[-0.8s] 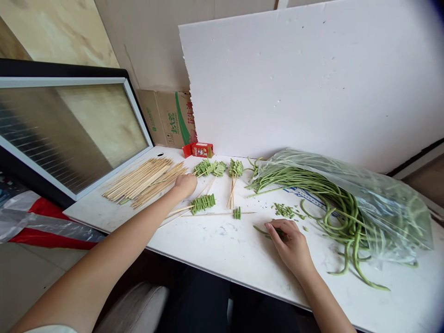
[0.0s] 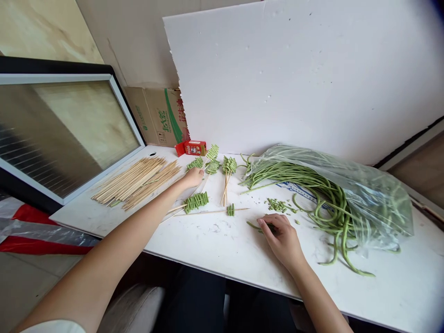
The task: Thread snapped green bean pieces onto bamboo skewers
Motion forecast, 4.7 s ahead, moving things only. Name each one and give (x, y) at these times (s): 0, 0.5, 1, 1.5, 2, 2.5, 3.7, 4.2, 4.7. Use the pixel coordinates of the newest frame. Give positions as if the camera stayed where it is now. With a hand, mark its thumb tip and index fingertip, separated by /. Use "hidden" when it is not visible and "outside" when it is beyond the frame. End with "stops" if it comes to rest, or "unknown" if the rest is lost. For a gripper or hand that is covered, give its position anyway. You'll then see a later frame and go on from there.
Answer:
full green bean skewer: (210, 157) (211, 169) (212, 169) (212, 170) (213, 168) (206, 168) hidden (213, 167) (214, 167)
left hand: (207, 177)/(203, 174) (211, 182)/(208, 178) (209, 180)/(205, 176) (208, 181)/(205, 177) (213, 176)/(208, 172) (196, 173)/(197, 177) unknown
right hand: (261, 221)/(259, 225) (260, 221)/(259, 224) (261, 221)/(259, 224) (259, 220)/(257, 220) (223, 180)/(230, 189) (232, 175)/(232, 183) (225, 183)/(230, 186) (222, 183)/(224, 185) (220, 180)/(222, 181)

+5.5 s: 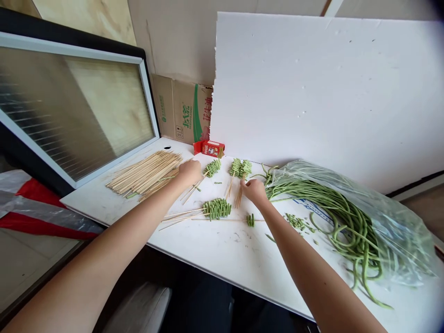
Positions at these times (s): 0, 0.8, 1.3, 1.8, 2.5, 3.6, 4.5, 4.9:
small bunch of green bean skewers: hidden (212, 169) (223, 168) stops
right hand: (241, 181)/(244, 191) (305, 234)/(298, 244) (319, 254)/(312, 266) (324, 257)/(319, 273) (324, 256)/(316, 269) (322, 256)/(315, 271) (317, 256)/(313, 272) (319, 256)/(312, 268)

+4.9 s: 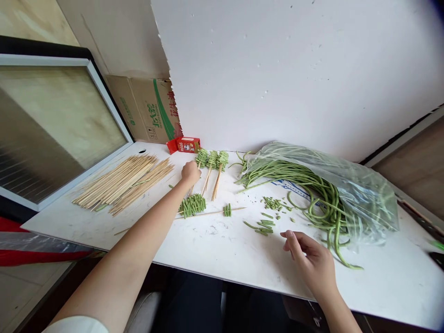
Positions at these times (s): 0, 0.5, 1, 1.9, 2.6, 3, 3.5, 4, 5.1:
short green bean piece: (196, 178) (196, 178) (195, 177) (227, 176) hidden hidden hidden hidden hidden
short green bean piece: (171, 186) (171, 186) (171, 186) (171, 186) (171, 186) (171, 186) (172, 188) (190, 183) hidden
left hand: (199, 172)/(197, 171) (197, 168)/(193, 172) (197, 182)/(194, 181) (231, 179)/(230, 178) (257, 197)/(255, 198) (186, 215)/(186, 214) (173, 188)/(173, 190) (190, 187)/(190, 185) (253, 212)/(256, 210)
right hand: (287, 233)/(284, 246) (287, 233)/(284, 244) (287, 234)/(286, 247) (291, 233)/(285, 242) (297, 233)/(285, 239) (295, 241)/(281, 236) stops

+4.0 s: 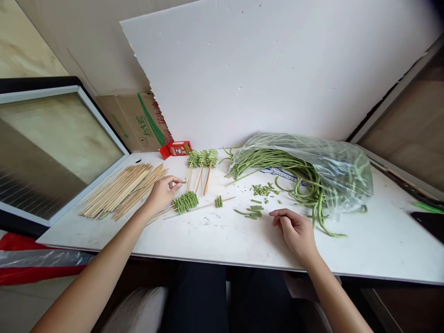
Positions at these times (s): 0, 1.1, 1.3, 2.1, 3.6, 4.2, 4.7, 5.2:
thick bunch of green bean skewers: (181, 204) (181, 204) (181, 204) (179, 204) (175, 205) (176, 158) (182, 162) (181, 162)
left hand: (181, 184)/(182, 183) (237, 197)/(241, 196) (195, 218)/(201, 214) (165, 218)/(167, 214) (135, 224)/(142, 222) (173, 173)/(169, 171) (182, 175)/(177, 173) (182, 170)/(177, 169)
right hand: (282, 218)/(271, 216) (282, 219)/(270, 218) (279, 220)/(268, 218) (271, 219)/(264, 218) stops

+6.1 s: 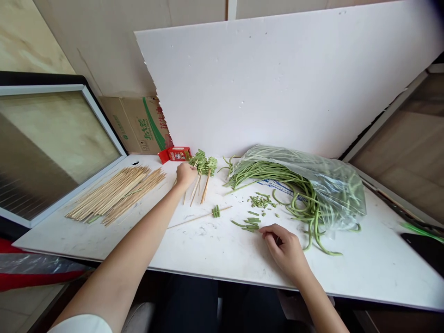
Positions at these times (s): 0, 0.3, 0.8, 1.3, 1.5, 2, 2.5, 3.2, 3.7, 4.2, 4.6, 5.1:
thick bunch of green bean skewers: (196, 161) (199, 165) (193, 161) (191, 164) (190, 166) (187, 161) (181, 170) stops
left hand: (195, 169)/(194, 173) (199, 172)/(197, 177) (191, 168)/(191, 173) (189, 171)/(188, 174) (188, 173)/(188, 177) (183, 169)/(183, 174) (177, 176)/(176, 182) (177, 179)/(176, 182) (177, 176)/(175, 182) (179, 176)/(176, 180) (182, 176)/(178, 173) (182, 175)/(180, 181)

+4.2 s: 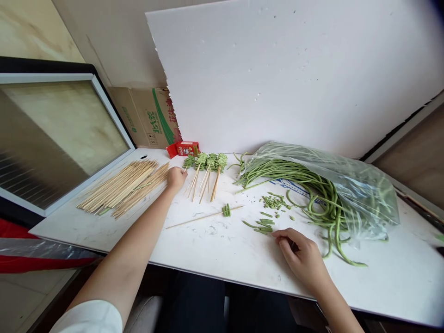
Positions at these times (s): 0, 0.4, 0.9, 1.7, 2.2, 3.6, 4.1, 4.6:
skewer with a few bean pieces: (209, 216) (209, 216) (209, 216) (209, 216) (209, 216) (209, 216) (207, 219) (218, 220)
left hand: (187, 172)/(184, 176) (191, 172)/(187, 169) (190, 171)/(188, 177) (190, 170)/(187, 176) (189, 176)/(185, 181) (194, 226)/(198, 216) (189, 225)/(194, 229) (190, 230)/(194, 231)
right hand: (282, 237)/(273, 237) (281, 237)/(273, 236) (281, 237)/(274, 236) (282, 237)/(273, 236) (281, 237)/(272, 236) (263, 239)/(258, 227) (251, 229)/(250, 228) (265, 227)/(259, 220)

